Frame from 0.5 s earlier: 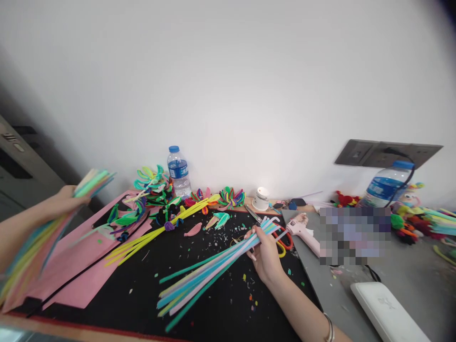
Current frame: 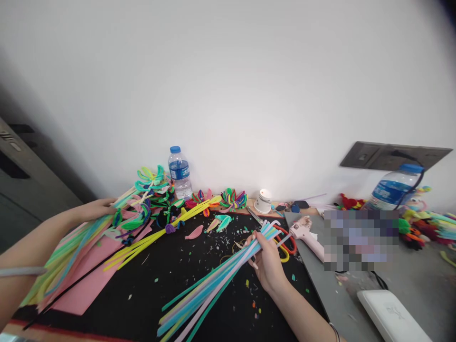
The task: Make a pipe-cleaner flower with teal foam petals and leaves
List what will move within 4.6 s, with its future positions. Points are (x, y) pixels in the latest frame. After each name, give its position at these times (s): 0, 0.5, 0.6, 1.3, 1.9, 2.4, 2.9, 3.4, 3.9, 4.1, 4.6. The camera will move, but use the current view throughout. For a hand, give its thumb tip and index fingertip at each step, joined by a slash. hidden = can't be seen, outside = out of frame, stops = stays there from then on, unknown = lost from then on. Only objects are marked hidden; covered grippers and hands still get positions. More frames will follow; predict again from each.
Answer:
small bunch of blue, teal and lilac pipe cleaners: (216, 280) (217, 282) (216, 283) (223, 267) (220, 265) (219, 265) (219, 266) (218, 265) (217, 261) stops
right hand: (257, 230)/(255, 238) (256, 231)/(254, 238) (255, 231)/(253, 238) (270, 220)/(268, 220) (266, 221)/(263, 222) (267, 219)/(266, 222) (267, 221)/(266, 224) (264, 222)/(264, 226) (264, 222)/(263, 217) stops

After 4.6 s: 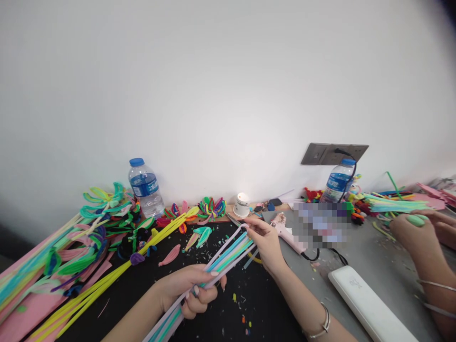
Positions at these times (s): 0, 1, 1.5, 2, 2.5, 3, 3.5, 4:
left hand: (219, 274)/(224, 284) (215, 274)/(219, 283) (213, 264)/(216, 279) (213, 268)/(211, 283) (214, 268)/(212, 283) (216, 273)/(214, 288) (218, 275)/(214, 292) (219, 282)/(216, 295)
right hand: (246, 229)/(244, 221) (248, 227)/(247, 229) (251, 223)/(250, 232) (250, 222)/(250, 233) (246, 228)/(244, 222) (249, 229)/(247, 227) (250, 230)/(245, 227) (255, 229)/(252, 235)

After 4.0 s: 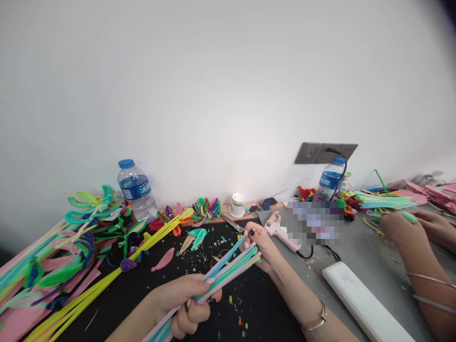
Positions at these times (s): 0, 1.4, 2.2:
left hand: (213, 285)/(211, 298) (214, 265)/(213, 302) (212, 266)/(218, 285)
right hand: (249, 229)/(247, 235) (247, 228)/(245, 232) (241, 229)/(237, 224)

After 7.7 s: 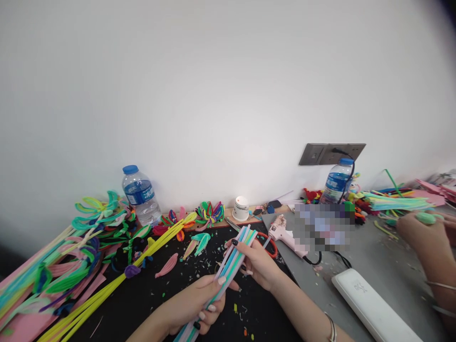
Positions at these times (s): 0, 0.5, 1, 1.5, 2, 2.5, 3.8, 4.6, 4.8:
small bunch of blue, teal and lilac pipe cleaners: (217, 286) (224, 290) (219, 292) (214, 292) (214, 287) (211, 290) (204, 289) stops
left hand: (225, 275)/(235, 288) (238, 305)/(233, 309) (229, 300)/(231, 303) (226, 285)/(230, 293) (225, 281)/(229, 289) (225, 278)/(230, 286) (221, 262)/(224, 270) (221, 264)/(226, 272) (221, 263)/(227, 271)
right hand: (235, 240)/(230, 245) (236, 241)/(232, 246) (252, 227)/(240, 227) (249, 228)/(240, 232) (248, 229)/(237, 232) (238, 238)/(227, 236) (231, 247)/(233, 256) (228, 250)/(234, 262) (228, 248)/(231, 258)

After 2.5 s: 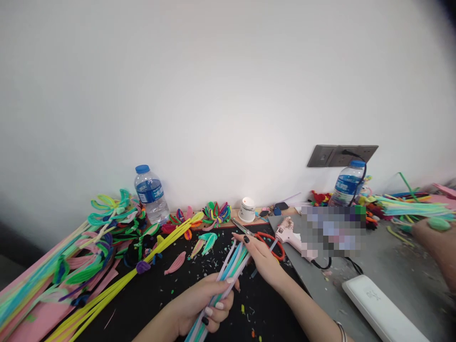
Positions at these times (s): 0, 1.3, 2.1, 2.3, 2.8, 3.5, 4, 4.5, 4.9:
small bunch of blue, teal and lilac pipe cleaners: (219, 290) (212, 288) (212, 290) (213, 290) (214, 291) (213, 292) (213, 288) (215, 290) (210, 288)
left hand: (233, 279)/(237, 286) (228, 263)/(231, 271) (229, 264)/(234, 273) (229, 264)/(235, 271) (230, 265)/(234, 275) (229, 263)/(233, 284) (227, 261)/(228, 292) (232, 266)/(232, 296) (228, 260)/(229, 271)
right hand: (246, 239)/(234, 237) (239, 247)/(241, 257) (236, 251)/(241, 263) (236, 249)/(239, 258) (239, 247)/(244, 258) (239, 248)/(241, 258) (238, 249)/(240, 258) (238, 247)/(240, 258) (242, 243)/(245, 253)

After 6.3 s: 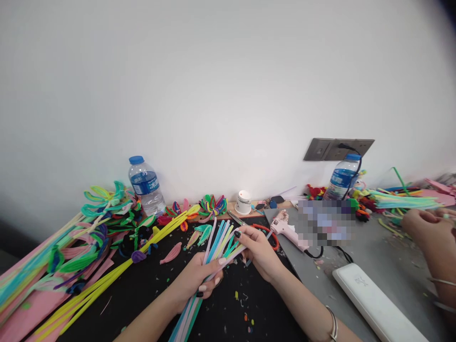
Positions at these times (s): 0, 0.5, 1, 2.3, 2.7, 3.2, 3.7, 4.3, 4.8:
left hand: (226, 257)/(223, 272) (224, 255)/(229, 265) (225, 257)/(222, 264) (225, 255)/(228, 260) (225, 256)/(228, 260) (225, 253)/(230, 255) (224, 255)/(227, 260) (224, 256)/(223, 268) (223, 252)/(227, 248)
right hand: (237, 234)/(235, 236) (239, 232)/(234, 237) (240, 234)/(241, 244) (232, 239)/(235, 250) stops

